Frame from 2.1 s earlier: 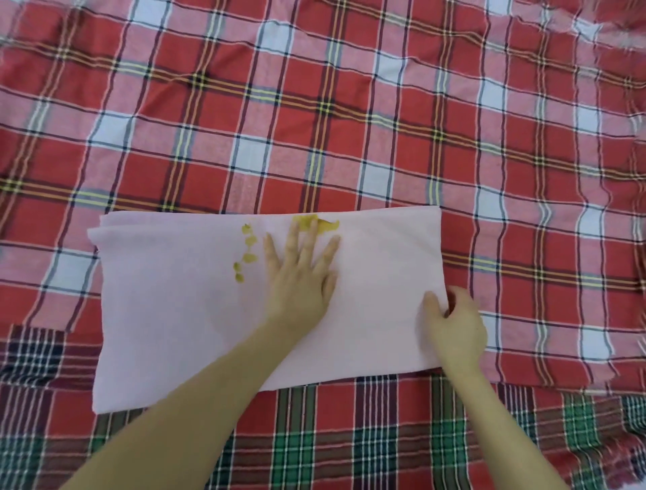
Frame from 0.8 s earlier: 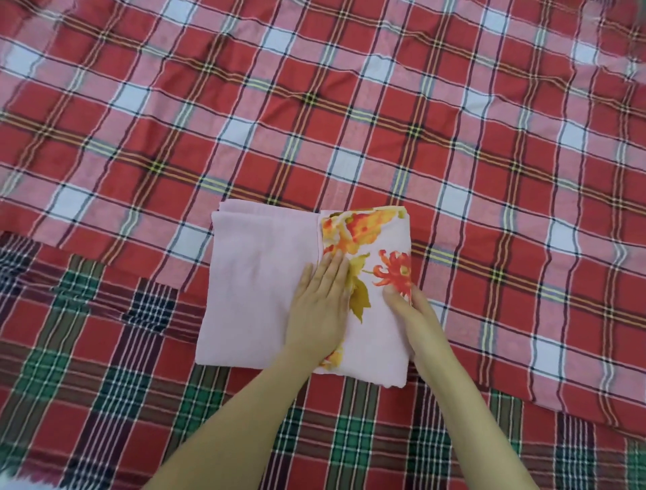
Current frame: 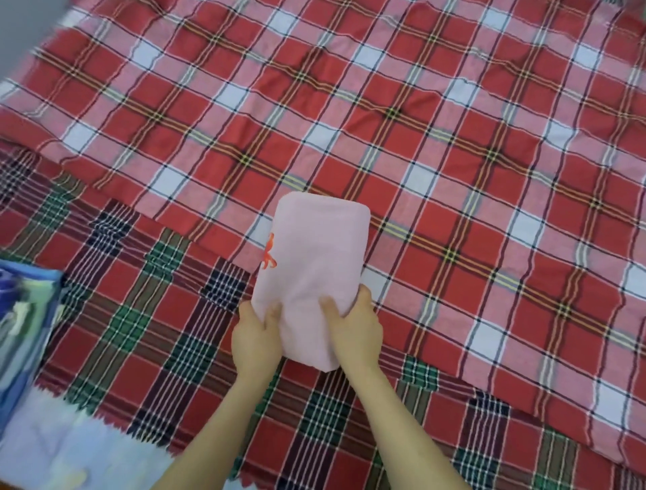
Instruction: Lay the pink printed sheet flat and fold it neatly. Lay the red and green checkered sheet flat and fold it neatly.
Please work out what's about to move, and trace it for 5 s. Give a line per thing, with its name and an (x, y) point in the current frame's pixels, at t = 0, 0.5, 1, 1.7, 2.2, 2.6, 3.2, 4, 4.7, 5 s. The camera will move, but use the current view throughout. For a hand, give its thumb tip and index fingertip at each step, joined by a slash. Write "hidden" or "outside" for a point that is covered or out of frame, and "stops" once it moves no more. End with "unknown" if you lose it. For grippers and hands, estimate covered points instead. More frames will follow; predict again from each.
pink floral printed sheet: (311, 278) (292, 318) (132, 348) outside outside outside outside outside hidden hidden
red, pink and white plaid sheet: (454, 167) (454, 167) (454, 167) (454, 167) (454, 167) (198, 72) outside hidden hidden hidden
left hand: (274, 301)/(264, 309) (229, 357)/(236, 359) outside outside outside outside outside unknown
right hand: (326, 295)/(351, 287) (269, 376)/(278, 379) (67, 425)/(115, 391) outside (96, 214)/(130, 169) (148, 208)/(160, 140) (21, 86)/(79, 94) outside unknown

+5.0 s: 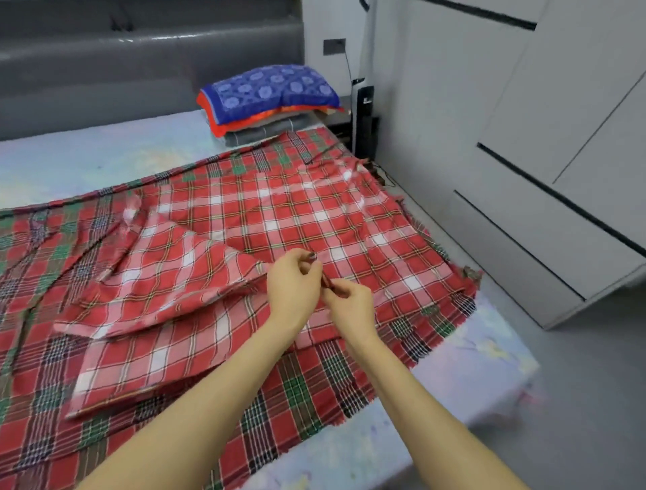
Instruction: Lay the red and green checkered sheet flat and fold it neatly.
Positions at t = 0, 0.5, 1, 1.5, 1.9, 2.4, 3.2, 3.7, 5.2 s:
red, pink and white plaid sheet: (268, 253) (368, 223) (363, 236) (344, 231) (332, 243) (343, 231) (320, 266) (292, 335) (377, 88)
left hand: (313, 257)/(313, 253) (442, 241)/(439, 238) (417, 257)/(413, 256) (368, 250)/(364, 251) (348, 269)/(350, 269) (354, 245)/(353, 240) (298, 55)/(296, 59) (268, 156)/(262, 134) (233, 102)/(229, 121)
right hand: (313, 282)/(312, 293) (474, 285)/(471, 280) (462, 283)/(462, 286) (427, 338)/(429, 325) (415, 347)/(411, 328) (402, 279)/(407, 283) (323, 72)/(319, 86) (286, 122)/(271, 134) unknown

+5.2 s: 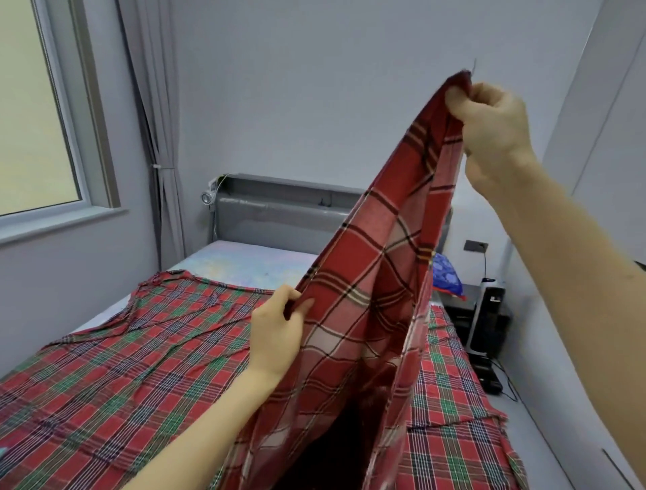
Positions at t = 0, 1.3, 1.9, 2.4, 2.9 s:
red, pink and white plaid sheet: (363, 323) (358, 442) (328, 457) (295, 429) (225, 474)
left hand: (309, 300)/(300, 309) (310, 317)/(304, 331) (282, 341)/(276, 356) (145, 382)/(159, 379) outside
right hand: (445, 93)/(446, 101) (351, 233)/(375, 252) (335, 238)/(351, 256) (369, 264)/(364, 277) (420, 303)/(415, 321)

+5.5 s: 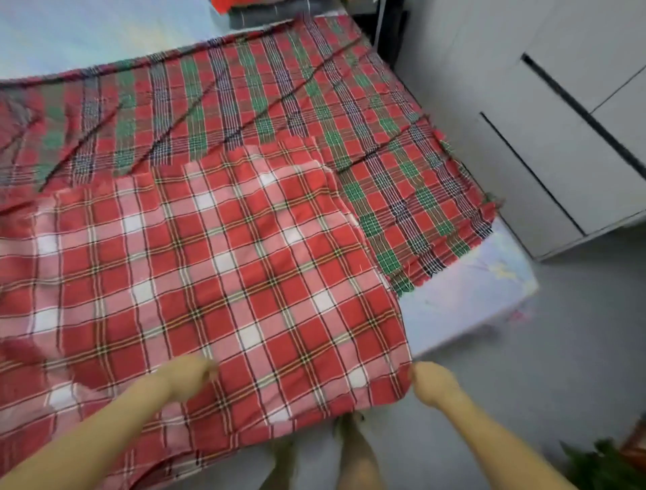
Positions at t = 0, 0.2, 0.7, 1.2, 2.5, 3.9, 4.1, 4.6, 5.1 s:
red, pink and white plaid sheet: (187, 303) (229, 285) (304, 268) (316, 264) (279, 196) (291, 199) (282, 205) (288, 270) (304, 309)
left hand: (205, 374)/(214, 376) (277, 340)/(278, 345) (369, 294)/(388, 287) (384, 300)/(394, 288) (283, 148)/(280, 144) (309, 137)/(307, 130) (312, 144)/(312, 137) (365, 221)/(348, 214) (417, 317)/(411, 311)
right hand: (414, 380)/(409, 378) (408, 362)/(413, 367) (387, 334)/(394, 340) (442, 358)/(439, 357) (309, 152)/(315, 153) (332, 171)/(335, 175) (340, 200)/(342, 203) (386, 281)/(384, 283) (420, 360)/(428, 354)

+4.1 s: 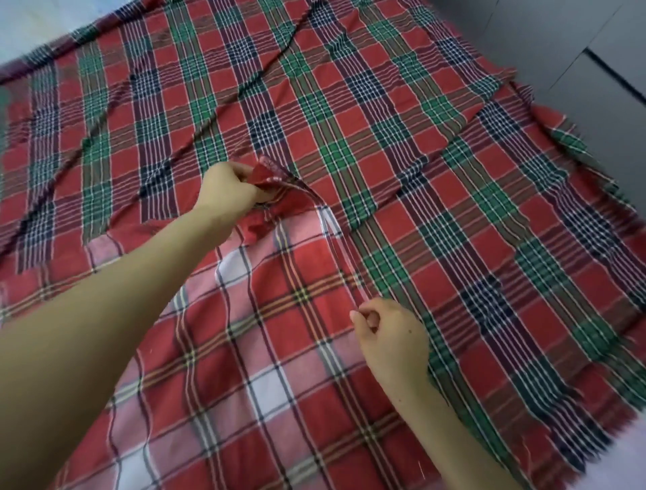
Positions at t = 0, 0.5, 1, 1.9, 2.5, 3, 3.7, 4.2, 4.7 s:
red, pink and white plaid sheet: (212, 374) outside outside outside outside outside hidden hidden hidden
left hand: (278, 196)/(272, 186) outside/(373, 463) outside outside outside outside unknown
right hand: (353, 311)/(358, 314) outside outside outside outside outside unknown

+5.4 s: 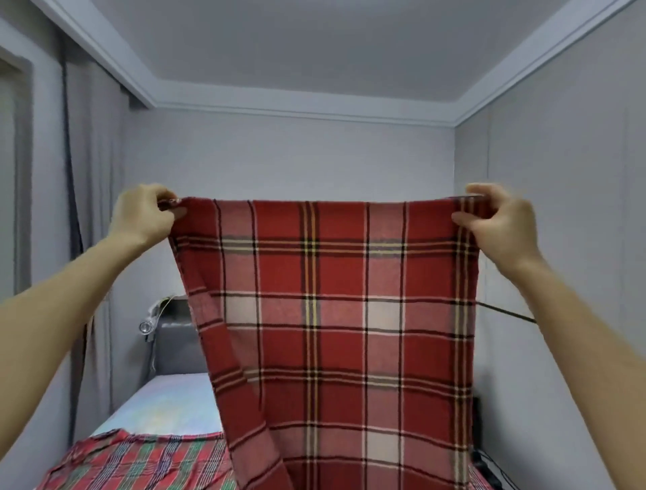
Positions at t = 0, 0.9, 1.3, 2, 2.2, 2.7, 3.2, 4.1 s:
red, pink and white plaid sheet: (338, 364) (303, 350) (285, 312) (270, 487) outside outside outside outside
left hand: (184, 209)/(177, 201) (214, 264)/(207, 267) (196, 206)/(196, 204) (154, 484)/(140, 476) outside outside unknown
right hand: (450, 216)/(460, 192) (387, 266)/(391, 271) (366, 204)/(370, 201) (399, 441)/(401, 437) outside outside outside outside

